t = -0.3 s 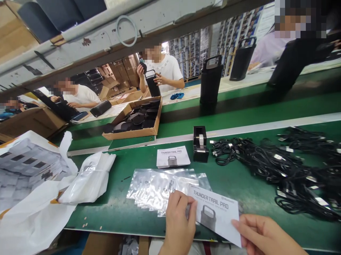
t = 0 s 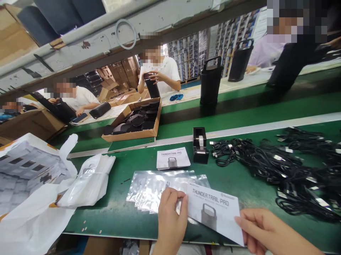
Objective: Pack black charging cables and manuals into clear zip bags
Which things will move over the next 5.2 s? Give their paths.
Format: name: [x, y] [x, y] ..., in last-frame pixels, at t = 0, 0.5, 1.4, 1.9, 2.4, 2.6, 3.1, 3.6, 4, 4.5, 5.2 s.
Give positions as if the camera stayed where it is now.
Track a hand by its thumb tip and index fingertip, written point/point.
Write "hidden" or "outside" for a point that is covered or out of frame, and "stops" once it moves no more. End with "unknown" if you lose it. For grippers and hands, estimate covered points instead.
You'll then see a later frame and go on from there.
white Thunder Trail Pro manual: [215, 211] [199, 201] [170, 196] [168, 200] [164, 200] [162, 194] [185, 195] [189, 193] [186, 188] [184, 186] [172, 188]
clear zip bag: [184, 193] [180, 198] [182, 201] [177, 203] [163, 201] [160, 195] [184, 193] [188, 193] [186, 192] [183, 190] [171, 194]
coiled black charging cable: hidden hidden [202, 194] [193, 192] [157, 194] [163, 200] [179, 205] [184, 201] [183, 204] [180, 201] [173, 208]
left hand: [185, 197]/[189, 201] [194, 203]/[199, 209] [190, 193]/[193, 198] [190, 193]/[194, 199] [142, 173]/[146, 169] [146, 180]/[156, 163] [173, 178]/[178, 179] [159, 171]/[171, 167] [179, 176]/[179, 178] [173, 174]/[176, 175] [165, 186]/[167, 188]
right hand: [224, 217]/[242, 239] [210, 205]/[222, 222] [210, 195]/[208, 200] [193, 188]/[189, 194] [152, 178]/[154, 186] [153, 184]/[155, 187] [202, 179]/[197, 163] [204, 173]/[193, 177] [205, 149]/[204, 152] [198, 160]/[200, 167] [179, 193]/[194, 205]

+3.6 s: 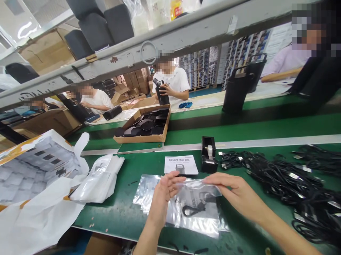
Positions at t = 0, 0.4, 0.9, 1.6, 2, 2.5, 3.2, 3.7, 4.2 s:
white Thunder Trail Pro manual: [198, 201] [194, 196] [193, 194] [181, 194] hidden hidden hidden hidden hidden
clear zip bag: [197, 201] [195, 200] [192, 198] [180, 200] hidden hidden hidden hidden hidden
coiled black charging cable: [193, 209] [191, 212] [188, 209] [181, 215] hidden hidden hidden hidden hidden
white Thunder Trail Pro manual: [181, 165] [181, 165] [181, 165] [181, 165] [177, 166] [183, 197] [248, 212] [240, 207] [246, 240]
clear zip bag: hidden hidden hidden hidden [188, 219] [188, 219] [192, 208] [194, 211] [191, 211]
left hand: [170, 176]/[180, 174] [188, 183]/[187, 186] [182, 180]/[184, 182] [174, 191]/[175, 193] unknown
right hand: [214, 183]/[203, 186] [215, 158]/[214, 162] [207, 169]/[209, 177] [187, 201]/[203, 215] [190, 177]/[183, 170] [191, 199]/[190, 193] [266, 216]/[270, 230] [258, 217]/[258, 222] [258, 247]/outside

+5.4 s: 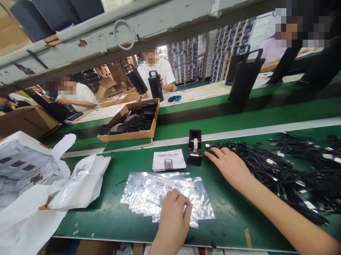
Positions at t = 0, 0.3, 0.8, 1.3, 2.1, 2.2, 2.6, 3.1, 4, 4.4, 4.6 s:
white Thunder Trail Pro manual: [169, 191] [169, 191] [170, 198] [161, 195] [169, 204] [173, 204] [177, 202] [181, 201] [180, 196] [181, 198] [186, 196]
clear zip bag: [173, 199] [173, 202] [174, 204] [157, 205] [161, 207] [165, 207] [172, 207] [177, 203] [175, 200] [176, 200] [182, 199]
coiled black charging cable: [214, 150] [207, 183] [201, 195] [162, 195] [161, 208] [164, 210] [170, 213] [178, 207] [176, 202] [177, 205] [183, 203]
left hand: [187, 204]/[191, 208] [184, 201]/[188, 207] [179, 195]/[181, 200] [154, 178]/[157, 182] [159, 183]/[166, 184] [162, 183]/[165, 183] [166, 184]/[162, 185] [168, 183]/[168, 181] [167, 185]/[168, 184] [154, 182]/[162, 171] [178, 183]/[178, 181]
right hand: [219, 164]/[206, 162] [212, 177]/[208, 174] [213, 192]/[213, 193] [160, 187]/[163, 194] [180, 194]/[177, 174] [180, 184]/[182, 184] [180, 180]/[182, 184] [184, 179]/[189, 185] [190, 181]/[187, 187] [203, 180]/[195, 185] [205, 181]/[199, 190]

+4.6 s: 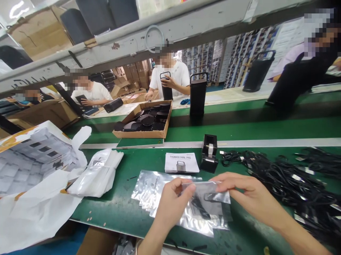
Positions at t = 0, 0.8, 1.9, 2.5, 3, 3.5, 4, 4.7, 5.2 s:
white Thunder Trail Pro manual: [205, 199] [192, 188] [133, 246] hidden hidden hidden hidden hidden hidden
clear zip bag: [204, 201] [192, 193] [134, 246] hidden hidden hidden hidden hidden hidden
coiled black charging cable: [199, 206] [189, 201] outside hidden hidden hidden hidden hidden hidden
white Thunder Trail Pro manual: [181, 163] [181, 163] [181, 163] [181, 196] [253, 220] [239, 210] [238, 234] [184, 201] [177, 201]
clear zip bag: hidden hidden [189, 214] [189, 214] [196, 206] [195, 208] [191, 209] [192, 207] [189, 206]
left hand: [195, 185]/[193, 183] [182, 180]/[180, 185] [124, 231]/[122, 232] [167, 189]/[173, 188] [209, 213]/[205, 210] [201, 207]/[205, 216] [204, 218]/[205, 216] [204, 209]/[209, 217] [200, 212]/[204, 218]
right hand: [224, 187]/[217, 195] [213, 159]/[213, 163] [191, 178]/[188, 175] [190, 194]/[186, 192] [266, 215]/[280, 237] [258, 213]/[263, 231] [248, 228]/[259, 254] [202, 203]/[200, 210] [234, 173]/[225, 174]

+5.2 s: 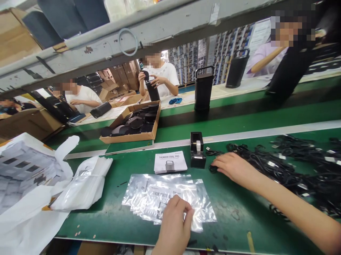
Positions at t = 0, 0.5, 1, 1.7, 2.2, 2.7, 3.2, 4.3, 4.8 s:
white Thunder Trail Pro manual: [165, 200] [165, 200] [165, 200] [165, 195] [171, 215] [184, 202] [190, 200] [183, 189] [162, 212]
clear zip bag: [176, 205] [176, 209] [173, 210] [157, 206] [151, 225] [173, 208] [183, 203] [175, 196] [152, 222]
coiled black charging cable: [216, 166] [203, 205] [200, 211] [163, 193] [151, 221] [170, 210] [179, 209] [179, 203] [151, 232]
left hand: [189, 209]/[192, 215] [190, 207]/[192, 214] [191, 211]/[194, 218] [160, 180]/[162, 186] [150, 195]/[155, 186] [170, 190]/[171, 187] [175, 186]/[174, 186] [173, 182]/[172, 192] [145, 202]/[142, 213]
right hand: [219, 167]/[211, 168] [212, 206]/[208, 210] [201, 207]/[199, 210] [162, 193]/[165, 198] [155, 201]/[168, 194] [186, 186]/[186, 193] [198, 179]/[193, 183] [190, 185]/[197, 201] [186, 199]/[192, 205]

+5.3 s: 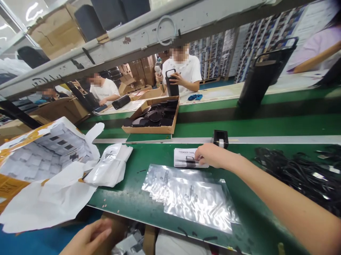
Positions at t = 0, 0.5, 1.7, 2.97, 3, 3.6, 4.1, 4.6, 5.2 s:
white Thunder Trail Pro manual: [189, 157] [212, 206] [258, 231] [187, 189] [187, 189] [186, 195] [179, 189] [175, 194] [207, 198]
clear zip bag: [199, 204] [199, 204] [208, 200] [205, 198] [205, 198] [207, 205] [176, 195] [162, 202] [206, 199]
coiled black charging cable: [245, 163] [245, 163] [245, 163] [233, 186] [231, 190] [211, 198] [178, 184] [172, 191] [197, 201]
left hand: [117, 223]/[121, 219] [193, 196]/[195, 208] [218, 209]/[218, 206] [209, 200]/[214, 206] [209, 200]/[213, 206] [211, 196]/[214, 202] [171, 171]/[173, 176] [161, 165]/[173, 164] [191, 174]/[192, 178]
right hand: [194, 159]/[196, 160] [225, 202]/[216, 190] [264, 227]/[257, 229] [240, 188]/[235, 193] [238, 192]/[233, 199] [211, 189]/[217, 207] [184, 184]/[177, 173] [171, 181]/[175, 180] [221, 181]/[221, 177]

